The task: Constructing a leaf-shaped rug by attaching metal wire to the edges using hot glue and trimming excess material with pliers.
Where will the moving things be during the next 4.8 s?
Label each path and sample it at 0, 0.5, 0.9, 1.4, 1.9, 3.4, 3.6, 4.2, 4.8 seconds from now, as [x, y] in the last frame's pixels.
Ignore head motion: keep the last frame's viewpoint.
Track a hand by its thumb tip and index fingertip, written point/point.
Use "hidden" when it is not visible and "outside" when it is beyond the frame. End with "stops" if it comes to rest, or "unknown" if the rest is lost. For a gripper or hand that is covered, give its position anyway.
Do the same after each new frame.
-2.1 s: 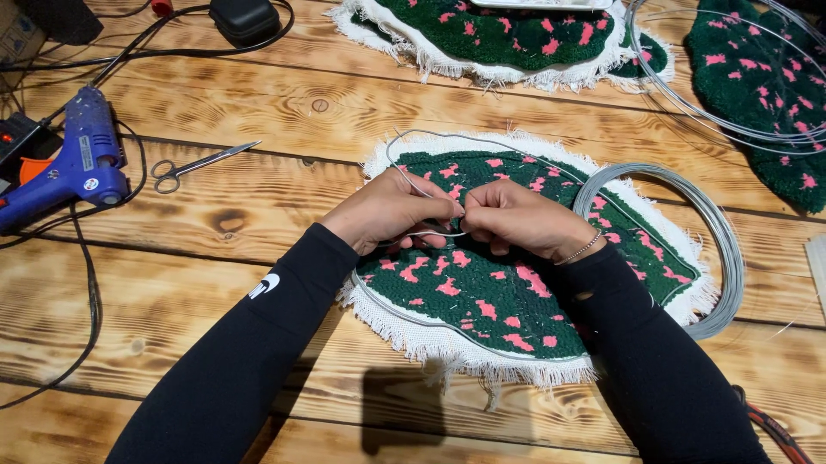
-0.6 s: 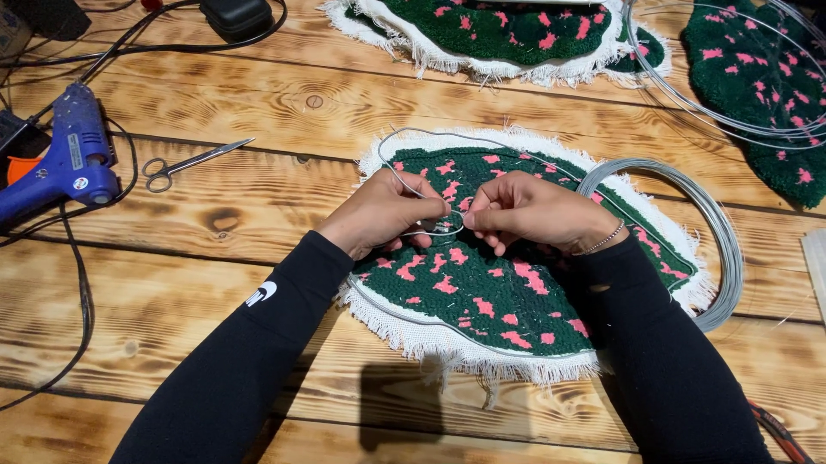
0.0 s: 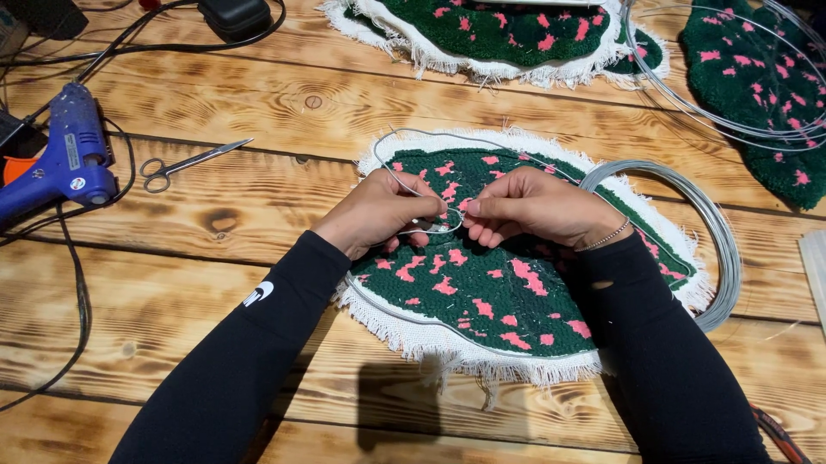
red and black handled pliers: [778, 436] [778, 436] [778, 436] [733, 415] [705, 349] [469, 264] [469, 265] [483, 272] [475, 280]
right hand: [474, 207]/[465, 224] [468, 203]/[469, 231] [699, 205]/[673, 198] [732, 448]/[764, 410] [717, 366]/[692, 334] [475, 299]/[520, 292] [475, 297]/[519, 287] [513, 293]/[528, 297] [492, 295]/[526, 295]

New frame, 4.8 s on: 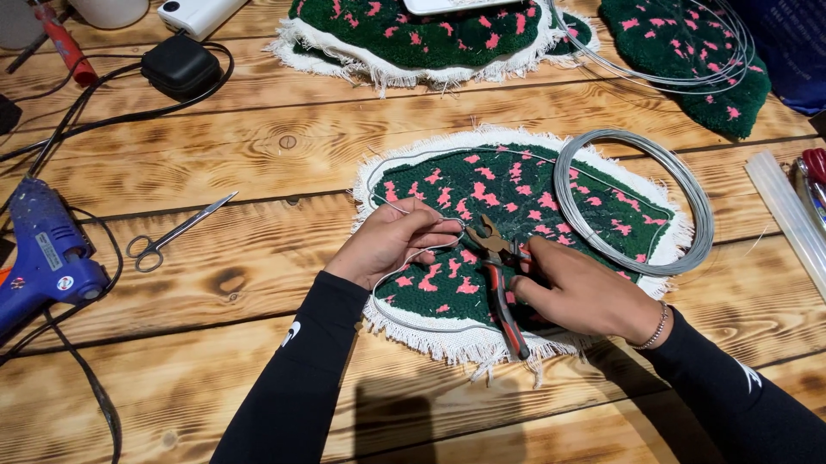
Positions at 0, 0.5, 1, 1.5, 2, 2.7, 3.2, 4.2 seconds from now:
red and black handled pliers: [506, 273] [500, 269] [545, 235] [548, 233] [549, 234] [505, 270] [503, 267] [501, 260]
right hand: [511, 283]/[538, 276] [482, 301]/[528, 268] [539, 236]/[551, 254] [538, 245]/[558, 251] [538, 234]/[547, 252] [487, 295]/[529, 278] [495, 292]/[534, 283] [501, 276]/[535, 264]

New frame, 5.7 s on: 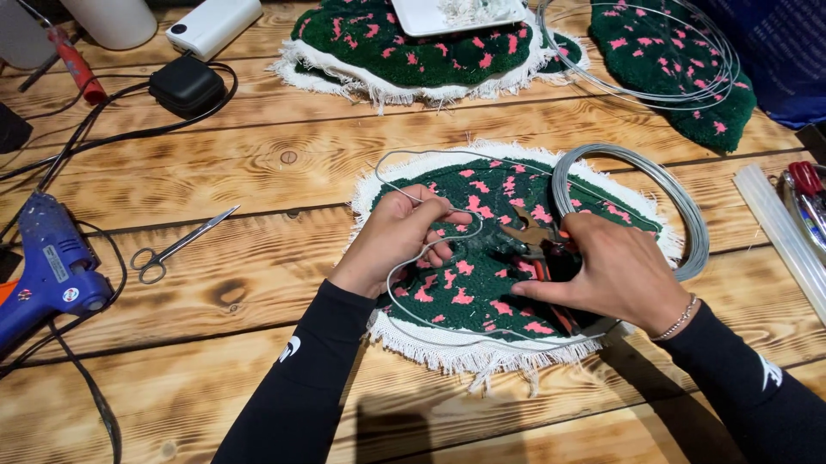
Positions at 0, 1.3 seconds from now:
leaf-shaped bent wire outline: [481, 223] [494, 207]
red and black handled pliers: [547, 259] [529, 251]
left hand: [443, 202]/[446, 214] [457, 181]/[457, 191]
right hand: [514, 291]/[575, 249] [506, 270]/[552, 250]

